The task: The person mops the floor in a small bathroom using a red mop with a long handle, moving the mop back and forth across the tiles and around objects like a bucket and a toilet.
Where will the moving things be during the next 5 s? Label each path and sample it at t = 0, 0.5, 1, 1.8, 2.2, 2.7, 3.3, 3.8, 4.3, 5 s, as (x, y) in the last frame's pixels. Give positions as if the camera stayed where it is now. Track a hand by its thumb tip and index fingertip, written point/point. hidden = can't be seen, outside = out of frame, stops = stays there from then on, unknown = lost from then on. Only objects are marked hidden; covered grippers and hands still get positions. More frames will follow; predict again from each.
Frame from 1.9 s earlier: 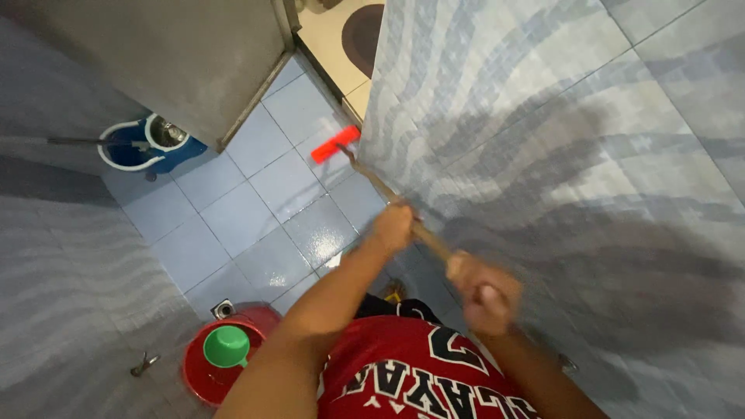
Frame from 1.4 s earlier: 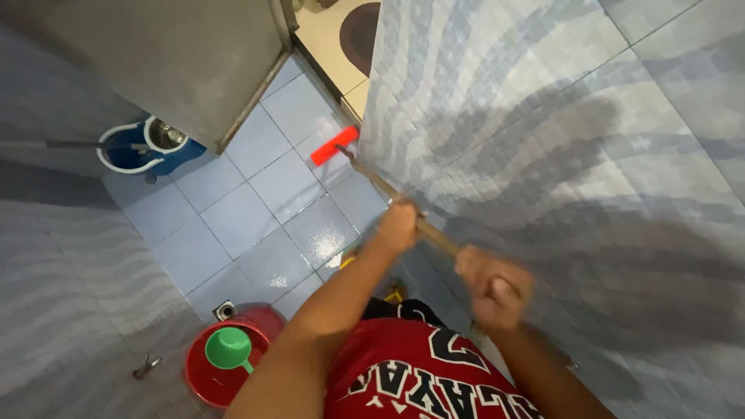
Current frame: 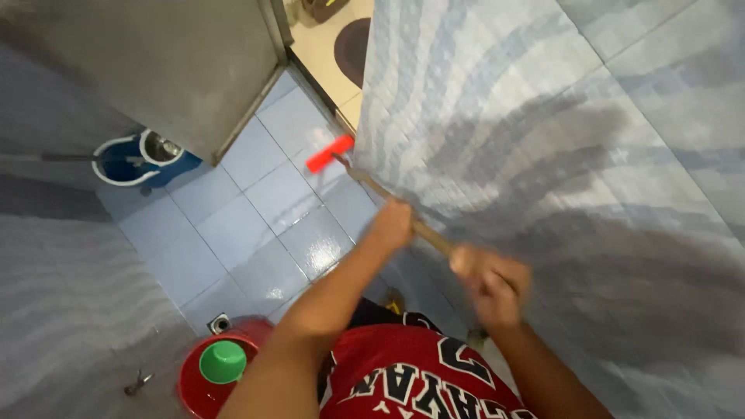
right hand: (482, 270)/(478, 286) (477, 281)/(467, 291) (473, 271)/(472, 275) (483, 263)/(464, 275) (492, 292)/(477, 308) (487, 276)/(477, 292) (476, 282)/(460, 286) (471, 285)/(462, 296) (483, 282)/(474, 296) (493, 293)/(482, 304)

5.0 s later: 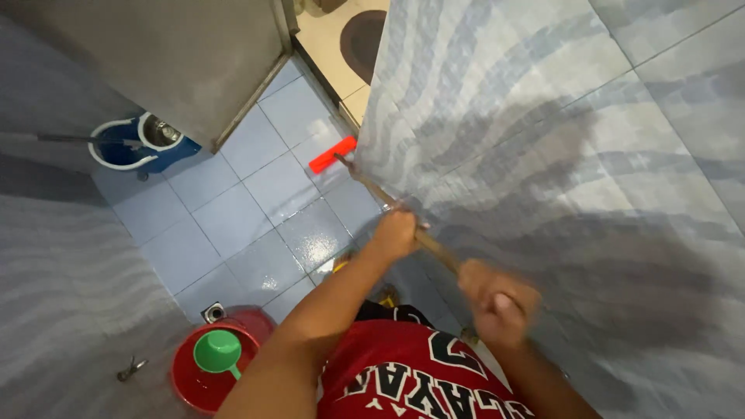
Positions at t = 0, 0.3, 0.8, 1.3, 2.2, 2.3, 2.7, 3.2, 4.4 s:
red mop with long wooden handle: (378, 192) (368, 171) (363, 175) (372, 174) (375, 181) (377, 182) (370, 172) (359, 177) (360, 201)
left hand: (419, 232)/(415, 227) (408, 209)/(401, 203) (402, 213)/(396, 208) (411, 212)/(405, 207) (405, 218)/(405, 213) (407, 215)/(408, 210) (401, 211)/(402, 208) (395, 217)/(392, 211) (397, 248)/(408, 238)
right hand: (498, 298)/(486, 308) (483, 267)/(477, 283) (472, 265)/(462, 280) (490, 254)/(472, 269) (489, 252)/(468, 269) (500, 246)/(477, 263) (475, 261)/(459, 274) (440, 267)/(441, 278) (458, 304)/(456, 310)

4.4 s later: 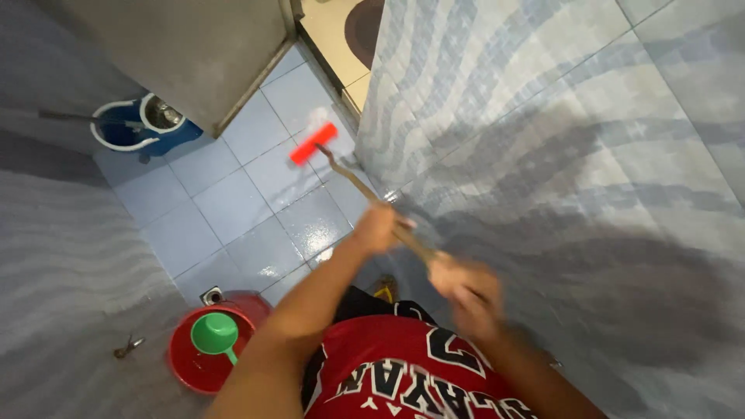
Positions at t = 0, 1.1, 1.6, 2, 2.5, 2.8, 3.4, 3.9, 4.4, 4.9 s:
red mop with long wooden handle: (363, 189) (358, 171) (375, 206) (360, 184) (353, 177) (370, 195) (371, 186) (361, 182) (360, 173) (371, 184)
left hand: (400, 237)/(412, 228) (399, 218)/(404, 212) (410, 255)/(427, 249) (397, 236)/(406, 227) (384, 224)/(396, 213) (396, 244)/(413, 235) (401, 237)/(411, 227) (391, 230)/(397, 224) (406, 225)/(403, 218) (421, 218)/(407, 228)
right hand: (460, 292)/(458, 299) (457, 263)/(451, 279) (503, 315)/(481, 329) (462, 286)/(448, 297) (453, 259)/(446, 273) (476, 296)/(464, 306) (463, 284)/(459, 284) (458, 274)/(450, 285) (457, 260)/(449, 275) (450, 278)/(445, 280)

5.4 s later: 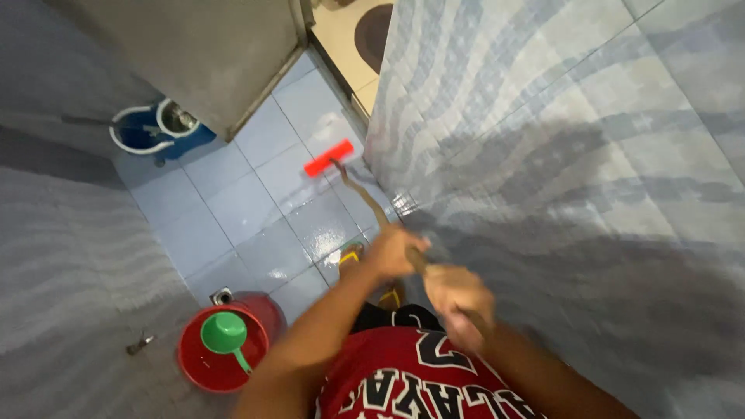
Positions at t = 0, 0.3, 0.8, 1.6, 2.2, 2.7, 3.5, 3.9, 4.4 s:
red mop with long wooden handle: (377, 209) (378, 208) (368, 194) (384, 221) (378, 217) (378, 217) (361, 197) (373, 216) (378, 221)
left hand: (426, 253)/(419, 253) (429, 258)/(424, 251) (424, 235)/(416, 238) (430, 277)/(452, 262) (432, 275)/(448, 259) (432, 270)/(438, 262) (411, 247)/(417, 235) (418, 268)/(430, 258) (427, 274)/(447, 260)
right hand: (451, 311)/(454, 313) (463, 310)/(463, 311) (445, 288)/(449, 291) (491, 328)/(486, 334) (483, 331)/(483, 331) (472, 329)/(478, 331) (430, 293)/(439, 294) (454, 334)/(462, 331) (481, 332)/(485, 332)

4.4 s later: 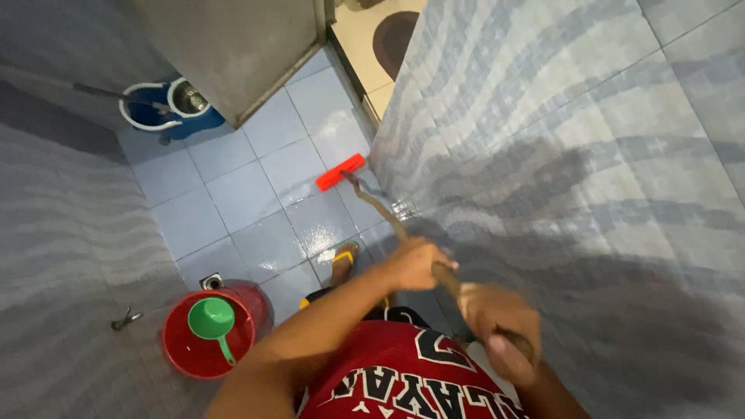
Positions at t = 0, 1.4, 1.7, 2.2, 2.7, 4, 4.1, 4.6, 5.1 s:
red mop with long wooden handle: (391, 218) (391, 198) (398, 222) (387, 208) (374, 188) (383, 211) (389, 227) (367, 206) (345, 191)
left hand: (432, 275)/(453, 264) (439, 262)/(446, 249) (434, 286)/(455, 274) (430, 268)/(436, 257) (414, 244)/(418, 238) (424, 271)/(434, 259) (431, 288)/(447, 277) (418, 263)/(418, 255) (388, 244)/(394, 232)
right hand: (491, 336)/(492, 336) (478, 307)/(475, 312) (492, 345)/(492, 348) (465, 320)/(469, 321) (446, 293)/(451, 296) (467, 326)/(472, 326) (486, 353)/(491, 354) (446, 319)/(457, 318) (413, 286)/(417, 285)

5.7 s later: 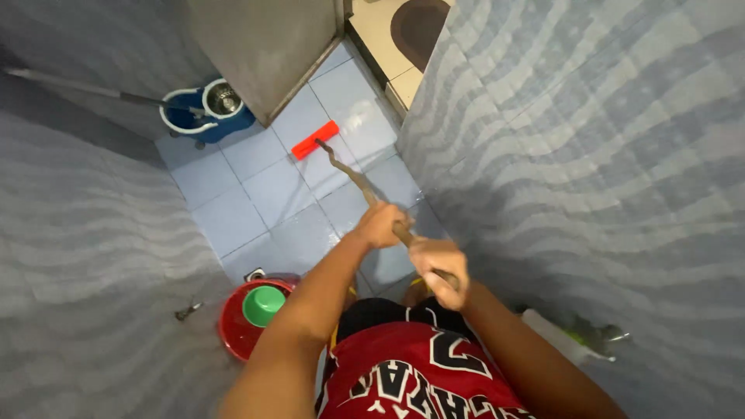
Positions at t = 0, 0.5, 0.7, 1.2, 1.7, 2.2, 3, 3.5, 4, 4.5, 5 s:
red mop with long wooden handle: (363, 186) (369, 187) (384, 207) (362, 197) (357, 190) (351, 192) (388, 220) (385, 204) (368, 183) (345, 165) (339, 164)
left hand: (412, 231)/(406, 229) (409, 243)/(415, 232) (428, 264)/(434, 253) (400, 259)/(405, 245) (393, 254)/(402, 240) (395, 253)/(397, 241) (430, 286)/(443, 272) (418, 264)/(431, 249) (410, 235)/(412, 230) (394, 225)/(387, 217) (388, 211)/(378, 205)
right hand: (433, 279)/(441, 279) (438, 284)/(441, 284) (465, 317)/(470, 313) (426, 307)/(434, 306) (419, 299)/(427, 297) (415, 295)/(426, 293) (491, 346)/(493, 344) (465, 309)/(471, 311) (441, 268)/(447, 274) (392, 234)/(398, 244) (374, 217)/(386, 226)

